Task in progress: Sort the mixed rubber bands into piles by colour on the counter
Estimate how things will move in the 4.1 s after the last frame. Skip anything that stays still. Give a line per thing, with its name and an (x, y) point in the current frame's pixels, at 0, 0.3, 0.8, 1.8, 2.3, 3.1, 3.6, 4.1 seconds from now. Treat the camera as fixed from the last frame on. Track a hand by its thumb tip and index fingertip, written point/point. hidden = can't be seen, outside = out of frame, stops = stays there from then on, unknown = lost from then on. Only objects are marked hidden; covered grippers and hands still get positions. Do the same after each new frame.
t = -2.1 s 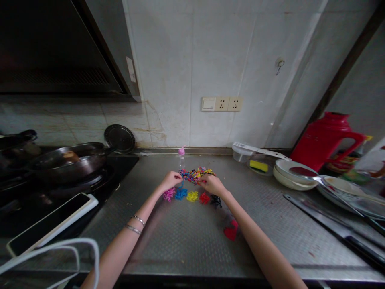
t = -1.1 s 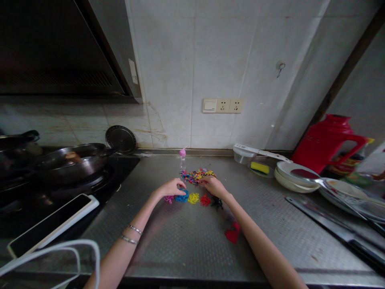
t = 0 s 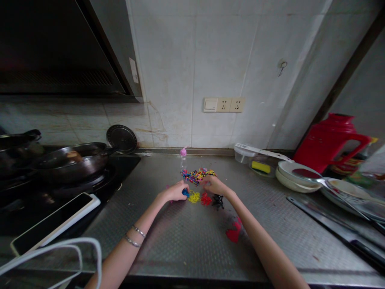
pink rubber band: hidden hidden hidden hidden hidden (189, 181) (173, 186) hidden
left hand: (186, 198)/(189, 193) (186, 193)/(189, 189) (178, 179)/(180, 179) (184, 180)/(185, 182) (182, 178)/(183, 179) (192, 184)/(192, 185) (171, 185)/(173, 187) (174, 180)/(176, 180)
right hand: (205, 187)/(199, 187) (197, 191)/(191, 193) (202, 187)/(195, 190) (211, 179)/(205, 179) (210, 180)/(204, 180) (198, 185)/(196, 185) (200, 190)/(194, 191) (206, 182)/(199, 182)

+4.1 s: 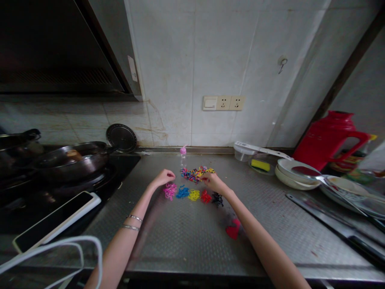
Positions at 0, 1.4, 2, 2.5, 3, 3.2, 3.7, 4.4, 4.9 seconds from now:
pink rubber band: hidden hidden (194, 177) (191, 178) (172, 183) (169, 188) hidden hidden hidden
left hand: (174, 179)/(176, 179) (176, 179)/(178, 180) (191, 180)/(191, 179) (190, 179)/(190, 180) (172, 182)/(172, 184) (169, 189)/(166, 191) (172, 181)/(173, 182) (179, 179)/(180, 180) (179, 178)/(180, 179)
right hand: (205, 181)/(198, 181) (203, 179)/(202, 179) (199, 176)/(197, 176) (196, 179)/(195, 182) (199, 187)/(197, 188) (199, 188)/(197, 190) (215, 174)/(215, 178) (216, 177)/(216, 175) (217, 176)/(217, 175)

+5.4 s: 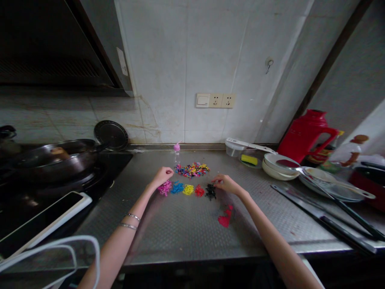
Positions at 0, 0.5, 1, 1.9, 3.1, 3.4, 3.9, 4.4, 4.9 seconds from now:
yellow rubber band: hidden (181, 172) (192, 180) (194, 181) hidden hidden hidden hidden hidden
pink rubber band: hidden hidden hidden hidden hidden hidden (193, 169) (181, 173) (177, 176)
left hand: (173, 173)/(174, 175) (181, 174)/(182, 175) (191, 180)/(190, 181) (194, 181)/(195, 182) (161, 174)/(163, 171) (162, 174)/(165, 174) (162, 174)/(164, 175) (181, 180)/(182, 172) (177, 176)/(178, 176)
right hand: (216, 185)/(212, 183) (219, 182)/(215, 179) (218, 182)/(216, 181) (219, 182)/(215, 181) (208, 173)/(205, 172) (209, 172)/(206, 171) (195, 171)/(192, 170) (185, 174)/(181, 172) (185, 175)/(181, 173)

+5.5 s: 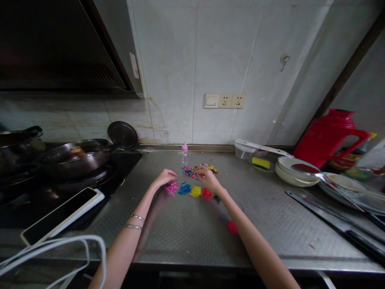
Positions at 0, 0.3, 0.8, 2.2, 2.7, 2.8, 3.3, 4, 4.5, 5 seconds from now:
black rubber band: hidden hidden hidden hidden hidden (210, 174) (213, 174) (218, 180) hidden hidden
left hand: (176, 179)/(177, 178) (175, 176)/(176, 177) (184, 174)/(184, 172) (185, 179)/(186, 177) (176, 173)/(176, 174) (176, 173)/(176, 175) (174, 171)/(175, 176) (174, 175)/(176, 176) (184, 174)/(184, 173) (186, 174)/(187, 175)
right hand: (199, 176)/(193, 174) (212, 172)/(208, 171) (216, 174)/(212, 173) (211, 178)/(210, 177) (211, 175)/(211, 176) (211, 175)/(211, 176) (212, 174)/(212, 176) (220, 180)/(218, 181) stops

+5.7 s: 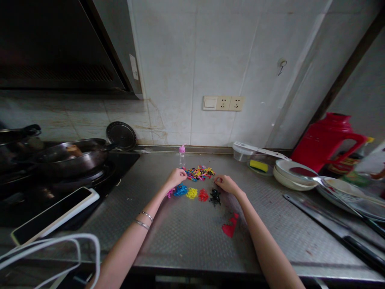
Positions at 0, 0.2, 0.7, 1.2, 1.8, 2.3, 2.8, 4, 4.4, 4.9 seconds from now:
red rubber band: hidden hidden hidden hidden hidden hidden hidden hidden (178, 167) (199, 177)
left hand: (187, 177)/(187, 178) (197, 184)/(198, 186) (191, 175)/(191, 179) (172, 166)/(174, 168) (168, 167)/(170, 168) (170, 168)/(172, 169) (178, 172)/(179, 173) (178, 169)/(179, 169) (177, 167)/(178, 168) (198, 179)/(200, 180)
right hand: (217, 183)/(215, 182) (217, 183)/(215, 183) (217, 180)/(215, 180) (210, 177)/(210, 176) (213, 177)/(210, 177) (213, 175)/(209, 174) (209, 181)/(209, 183) (219, 177)/(217, 179) stops

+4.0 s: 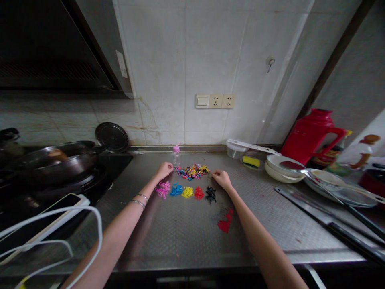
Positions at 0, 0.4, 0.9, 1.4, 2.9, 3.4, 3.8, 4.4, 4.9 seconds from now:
red rubber band: hidden (172, 166) (194, 176) (203, 184) hidden hidden hidden hidden hidden
left hand: (173, 169)/(174, 169) (172, 167)/(173, 168) (193, 178)/(195, 179) (201, 184)/(205, 184) (165, 171)/(168, 170) (166, 172)/(170, 171) (166, 173)/(170, 172) (167, 173)/(170, 172) (173, 177)/(174, 177)
right hand: (214, 175)/(212, 176) (214, 175)/(213, 176) (214, 175)/(213, 176) (215, 174)/(213, 176) (208, 174)/(202, 172) (209, 175)/(203, 172) (207, 187)/(200, 180) (216, 178)/(213, 177) (218, 180)/(214, 178)

